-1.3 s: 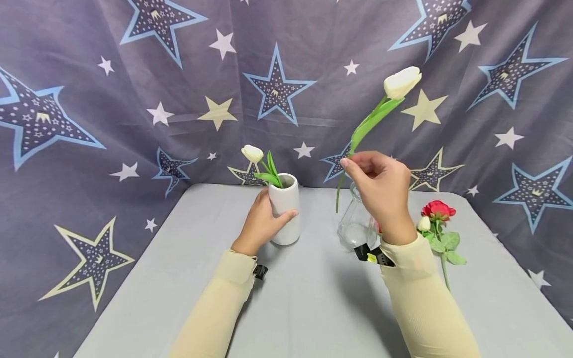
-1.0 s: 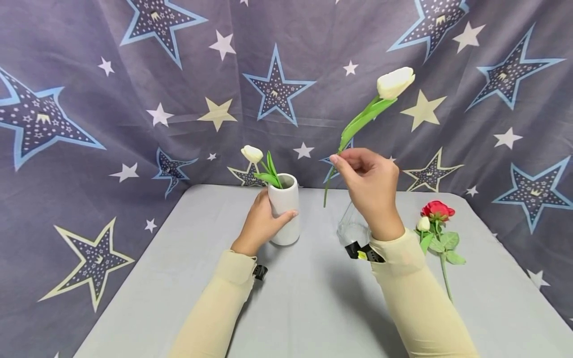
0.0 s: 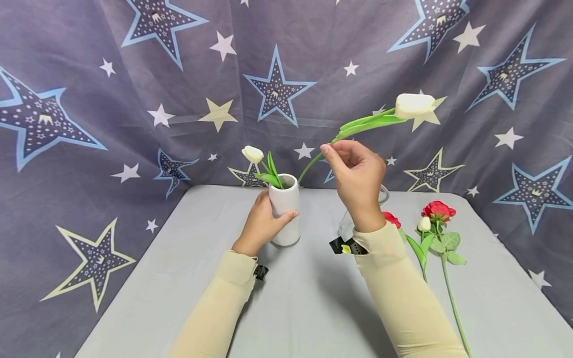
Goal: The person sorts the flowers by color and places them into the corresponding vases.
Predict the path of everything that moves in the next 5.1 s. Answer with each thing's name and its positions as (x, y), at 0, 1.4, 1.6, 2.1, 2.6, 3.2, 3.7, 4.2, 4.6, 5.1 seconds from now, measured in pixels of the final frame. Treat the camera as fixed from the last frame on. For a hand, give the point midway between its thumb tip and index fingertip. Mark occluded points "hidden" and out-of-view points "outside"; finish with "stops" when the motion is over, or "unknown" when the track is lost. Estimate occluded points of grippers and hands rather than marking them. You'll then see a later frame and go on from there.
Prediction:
white tulip: (354, 127) (321, 146) (318, 147) (317, 158) (316, 162) (314, 166) stops
right hand: (319, 149) (294, 165) (291, 168) (290, 173) (286, 177) (285, 183) (286, 183) (292, 182) stops

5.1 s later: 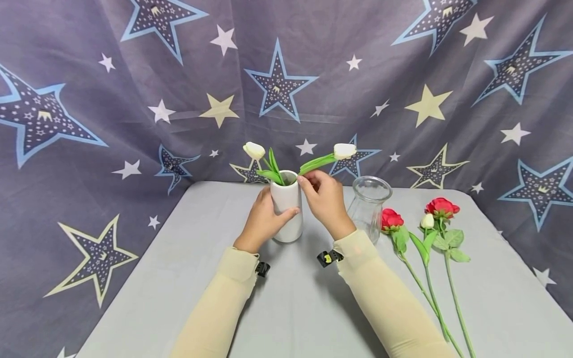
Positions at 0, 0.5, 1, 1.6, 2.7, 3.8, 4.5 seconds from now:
right hand: (292, 178) (293, 180) (296, 188) (307, 199) (344, 222) (394, 243) (412, 251)

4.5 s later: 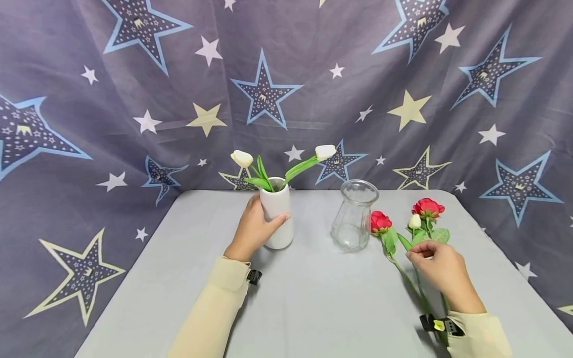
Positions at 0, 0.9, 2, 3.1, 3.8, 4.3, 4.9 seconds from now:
white tulip: (413, 247) (413, 247) (421, 260) (420, 258) (418, 252) (419, 248) (418, 239)
right hand: (400, 252) (407, 267) (409, 273) (411, 270) (410, 262) (409, 257) (410, 250)

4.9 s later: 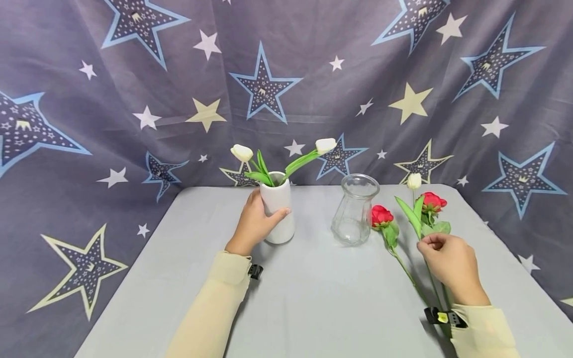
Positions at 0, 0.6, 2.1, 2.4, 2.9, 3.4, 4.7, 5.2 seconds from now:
white tulip: (418, 225) (413, 212) (407, 187) (404, 183) (395, 175) (389, 166) (355, 134) (343, 127)
right hand: (412, 244) (407, 231) (397, 207) (395, 203) (385, 197) (377, 187) (344, 164) (336, 156)

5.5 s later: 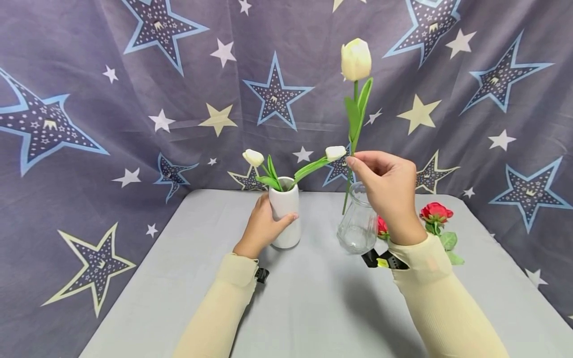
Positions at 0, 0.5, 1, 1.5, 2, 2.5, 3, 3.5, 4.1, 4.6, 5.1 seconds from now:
white tulip: (354, 131) (351, 125) (355, 124) (345, 136) (339, 139) (327, 147) (322, 155) (313, 163) (307, 171) (305, 174) (305, 176)
right hand: (342, 158) (333, 154) (328, 150) (316, 156) (311, 157) (303, 163) (298, 170) (293, 177) (288, 183) (285, 187) (285, 189)

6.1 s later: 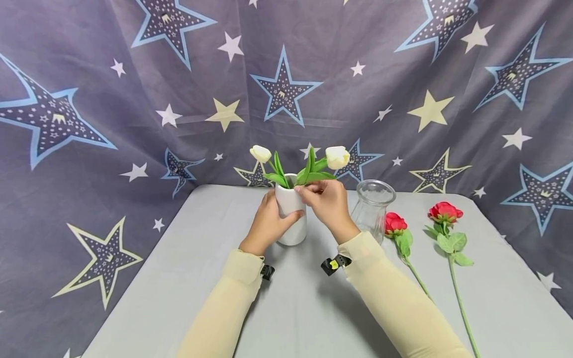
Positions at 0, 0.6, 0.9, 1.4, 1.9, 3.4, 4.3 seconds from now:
left hand: (286, 199) (286, 205) (286, 213) (277, 229) (308, 248) (360, 211) (357, 213)
right hand: (293, 189) (303, 206) (313, 215) (340, 226) (363, 235) (401, 257) (402, 268)

